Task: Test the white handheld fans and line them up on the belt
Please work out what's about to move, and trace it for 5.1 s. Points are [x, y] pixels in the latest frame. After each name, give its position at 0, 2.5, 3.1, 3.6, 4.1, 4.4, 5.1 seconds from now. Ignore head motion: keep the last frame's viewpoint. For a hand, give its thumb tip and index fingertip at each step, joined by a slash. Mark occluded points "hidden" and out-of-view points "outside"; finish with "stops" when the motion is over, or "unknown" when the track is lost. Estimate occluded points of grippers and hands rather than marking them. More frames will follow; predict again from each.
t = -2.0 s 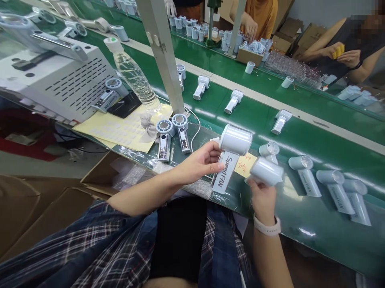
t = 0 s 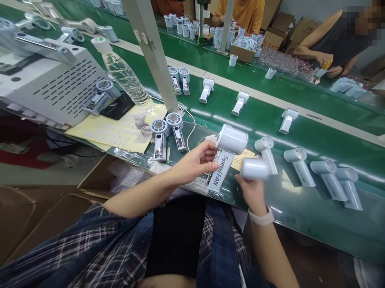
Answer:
white handheld fan: [227, 153] [203, 140] [355, 165] [350, 185] stops
white handheld fan: hidden [315, 171] outside [368, 192] stops
white handheld fan: [288, 120] [288, 120] [288, 120] [321, 116] [279, 105] [256, 100] [227, 126]
white handheld fan: [240, 102] [240, 102] [240, 102] [240, 102] [262, 89] [202, 54] [199, 118]
white charging cable: [191, 134] [191, 134] [191, 134] [191, 134] [191, 134] [191, 134] [201, 170]
left hand: [223, 166]/[218, 154] [202, 136]/[197, 113] [233, 153]/[235, 143] [230, 149]/[233, 149] [234, 151]/[238, 146] [224, 129]/[235, 129] [188, 115]/[215, 128]

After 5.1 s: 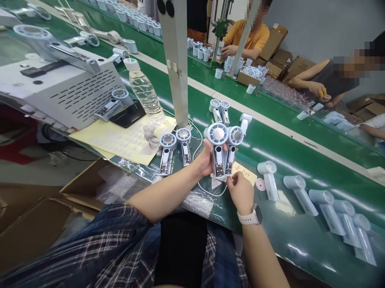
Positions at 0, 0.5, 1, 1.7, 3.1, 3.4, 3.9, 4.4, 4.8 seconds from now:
white handheld fan: [233, 147] [229, 146] [230, 145] [230, 143] [276, 175] [274, 174] [269, 176] [274, 176] [274, 176]
white handheld fan: [218, 147] [217, 145] [219, 143] [216, 145] [257, 164] [253, 164] stops
white charging cable: [208, 192] [209, 195] [208, 192] [208, 191] [203, 158] stops
left hand: [204, 139]/[225, 151] [204, 136]/[221, 150] [205, 138]/[221, 152] [199, 144]/[219, 156] [241, 182]/[241, 169] [241, 182]/[239, 172] [239, 173]/[237, 166] [239, 173]/[238, 164] [238, 177]/[239, 163]
right hand: [229, 178]/[229, 181] [228, 178]/[223, 180] [222, 175]/[215, 184] [229, 174]/[224, 186] [254, 186]/[253, 179] [253, 187]/[252, 179] [252, 185]/[249, 179] stops

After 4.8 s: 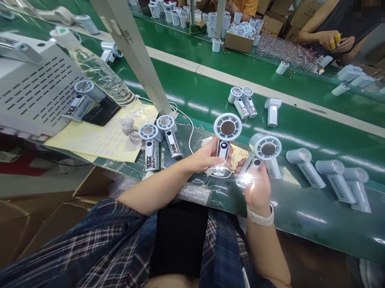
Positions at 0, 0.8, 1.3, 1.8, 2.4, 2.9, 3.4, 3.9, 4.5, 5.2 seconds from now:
white handheld fan: [260, 158] [256, 160] [254, 161] [254, 166] [259, 165] [258, 168] [262, 199] [292, 231] hidden hidden
white handheld fan: [225, 141] [227, 143] [232, 148] [229, 146] [237, 151] [237, 157] [228, 186] [202, 176] [266, 177] outside
white handheld fan: [273, 110] [273, 110] [273, 110] [273, 110] [273, 110] [273, 110] [273, 110] [273, 110] [273, 110] [314, 122]
left hand: [228, 161]/[230, 144] [231, 162]/[228, 147] [225, 151]/[227, 146] [231, 157]/[232, 144] [230, 161]/[230, 148] [232, 164]/[230, 151] [231, 185]/[239, 178] [209, 139]/[198, 110] [265, 196]/[271, 156] [231, 156]/[234, 150]
right hand: [249, 164]/[248, 159] [252, 165]/[252, 157] [258, 164]/[247, 156] [261, 163]/[246, 162] [267, 165]/[262, 155] [262, 167]/[258, 157] [246, 202]/[265, 178] [287, 194]/[312, 179] [272, 202]/[284, 155] [315, 133]/[319, 133]

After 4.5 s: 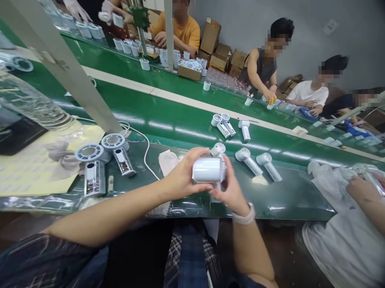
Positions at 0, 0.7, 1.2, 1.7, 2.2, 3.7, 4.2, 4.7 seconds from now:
white handheld fan: [209, 170] [291, 176] stops
white handheld fan: [245, 130] [249, 130] [243, 124] [247, 128] [183, 132] [171, 140] [178, 151] [184, 161]
white handheld fan: [228, 124] [228, 124] [228, 124] [234, 121] [156, 137] [85, 132] [136, 159] [134, 155]
white handheld fan: [220, 125] [220, 125] [220, 125] [225, 123] [146, 140] [117, 146] stops
white wiping cloth: [168, 162] [168, 162] [168, 162] [168, 162] [168, 162] [190, 147] [183, 159] [176, 156]
left hand: [209, 185]/[207, 153] [189, 164]/[192, 158] [189, 166]/[193, 161] [191, 169]/[195, 163] [156, 135]/[158, 133] [129, 132]/[160, 148] [174, 151]/[194, 168] [183, 164]/[189, 162]
right hand: [215, 188]/[226, 153] [252, 137]/[255, 136] [233, 128]/[239, 129] [233, 136]/[242, 133] [178, 158]/[185, 146] [192, 147]/[191, 147] [174, 156]/[170, 144] [168, 150]/[169, 138]

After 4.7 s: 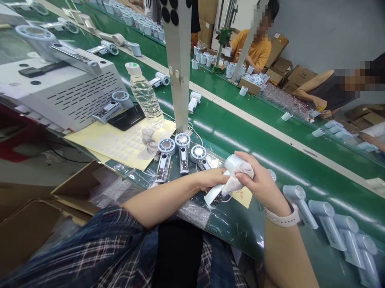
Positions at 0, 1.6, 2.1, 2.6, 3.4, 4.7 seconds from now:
white handheld fan: [235, 181] hidden [246, 169] [235, 162] [226, 148] [226, 150]
white handheld fan: [224, 180] [237, 172] [230, 177] [221, 162] [210, 150] [208, 152]
white wiping cloth: [237, 178] [244, 173] [291, 181] hidden hidden hidden
left hand: [239, 187]/[240, 183] [235, 197]/[242, 170] [238, 200]/[239, 189] [230, 181]/[233, 175] [200, 144]/[219, 161] [195, 145]/[215, 162]
right hand: [233, 171]/[233, 157] [257, 160]/[247, 155] [303, 167]/[301, 164] [242, 167]/[241, 174] [215, 185]/[211, 196] [222, 183]/[218, 196]

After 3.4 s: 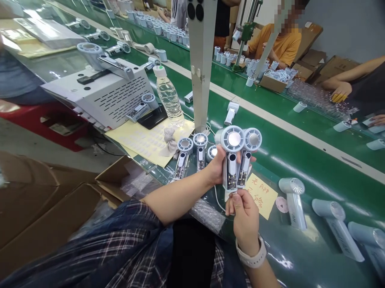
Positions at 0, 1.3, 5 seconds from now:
right hand: [233, 191]/[228, 201] [241, 190]/[236, 203] [262, 189]/[272, 191]

